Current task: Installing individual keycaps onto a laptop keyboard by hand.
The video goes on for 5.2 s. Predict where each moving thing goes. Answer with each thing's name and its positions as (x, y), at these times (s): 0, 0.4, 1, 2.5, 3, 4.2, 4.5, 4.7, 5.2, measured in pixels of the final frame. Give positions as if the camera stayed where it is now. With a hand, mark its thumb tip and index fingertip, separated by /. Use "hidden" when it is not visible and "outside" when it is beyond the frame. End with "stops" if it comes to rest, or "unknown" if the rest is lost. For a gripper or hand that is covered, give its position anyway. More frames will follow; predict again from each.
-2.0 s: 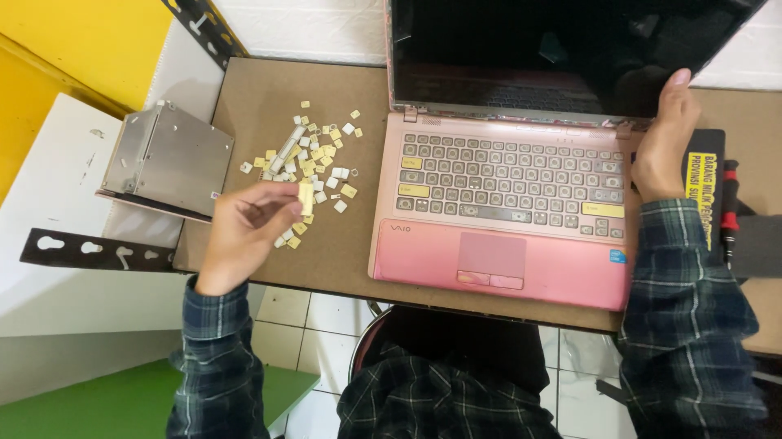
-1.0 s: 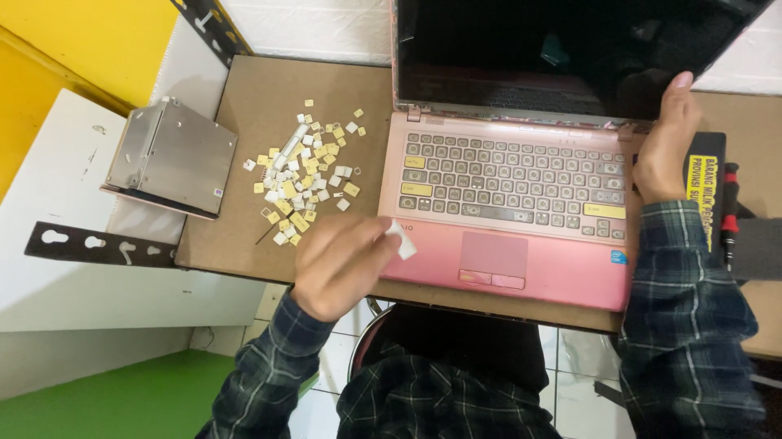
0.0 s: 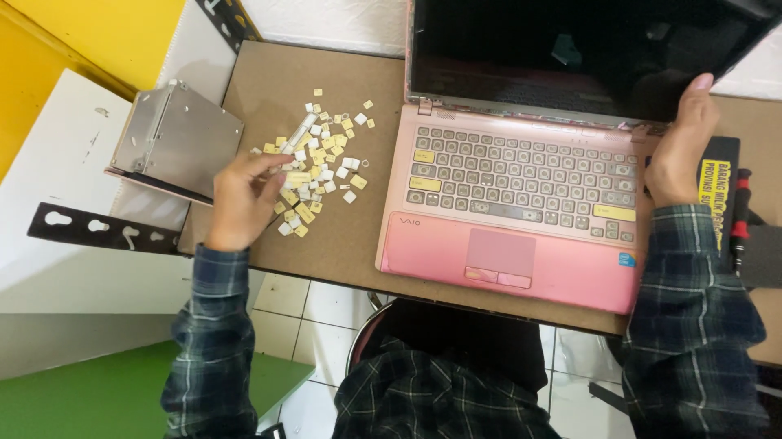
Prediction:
yellowed Caps Lock keycap: (304, 212) (304, 212) (303, 209) (412, 158) (428, 170) stops
left hand: (282, 177)/(292, 160) (299, 219)/(298, 215) (311, 216)/(301, 212) (401, 160)/(408, 149) (423, 175)/(420, 163) (416, 184)/(419, 174) (419, 188)/(418, 176) (420, 189)/(417, 175) (429, 195)/(421, 172)
right hand: (710, 86)/(684, 82) (711, 83)/(675, 101) (710, 83)/(672, 84) (711, 82)/(681, 83) (712, 85)/(674, 91) (442, 210)/(438, 184) (442, 211)/(438, 178) stops

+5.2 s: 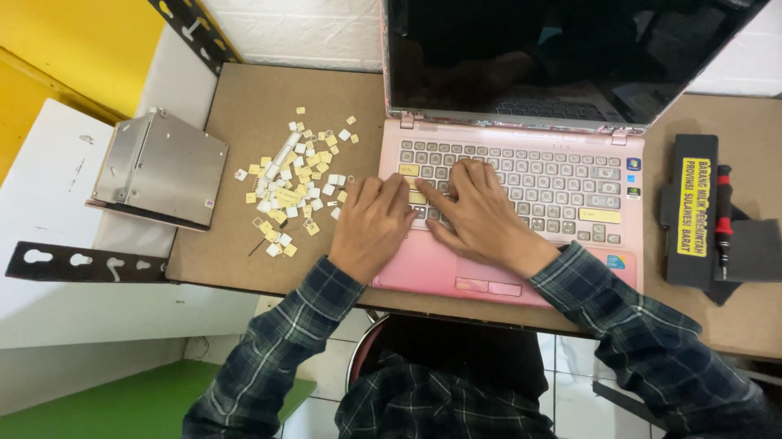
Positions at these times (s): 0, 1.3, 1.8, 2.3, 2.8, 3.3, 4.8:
left hand: (416, 206)/(406, 183) (409, 223)/(410, 183) (413, 226)/(410, 182) (412, 217)/(412, 181) (414, 219)/(413, 185) (406, 224)/(412, 186) (404, 223)/(414, 185)

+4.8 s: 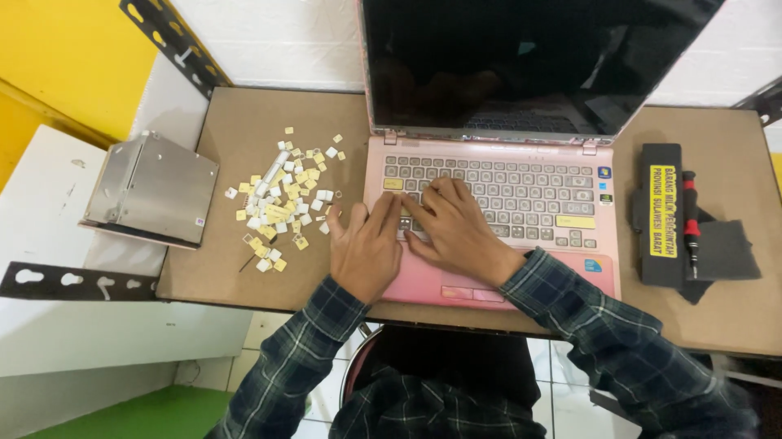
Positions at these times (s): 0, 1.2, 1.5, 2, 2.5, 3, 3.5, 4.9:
left hand: (390, 234)/(398, 197) (396, 214)/(395, 201) (399, 197)/(377, 177) (402, 209)/(377, 187) (387, 191)/(358, 156) (394, 205)/(399, 201) (397, 210)/(401, 203) (375, 207)/(386, 199)
right hand: (406, 236)/(402, 201) (410, 237)/(405, 207) (408, 236)/(406, 210) (409, 235)/(407, 210) (411, 230)/(407, 203) (415, 226)/(414, 198) (417, 224)/(413, 197) (410, 225)/(402, 201)

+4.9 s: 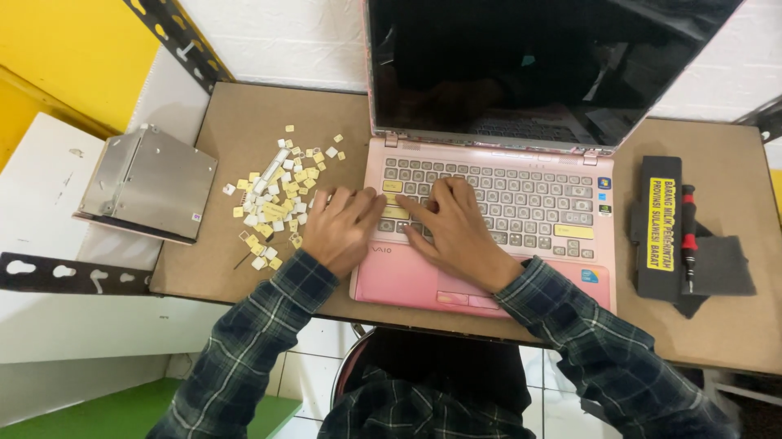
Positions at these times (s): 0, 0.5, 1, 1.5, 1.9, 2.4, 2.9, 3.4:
left hand: (371, 209)/(383, 201) (372, 211)/(380, 201) (366, 211)/(380, 200) (370, 212)/(387, 201) (367, 195)/(377, 190) (382, 196)/(390, 195) (382, 209)/(390, 205) (388, 214)/(399, 206)
right hand: (406, 229)/(399, 204) (402, 231)/(397, 204) (406, 223)/(401, 199) (403, 228)/(399, 206) (412, 215)/(410, 194) (428, 202)/(426, 186) stops

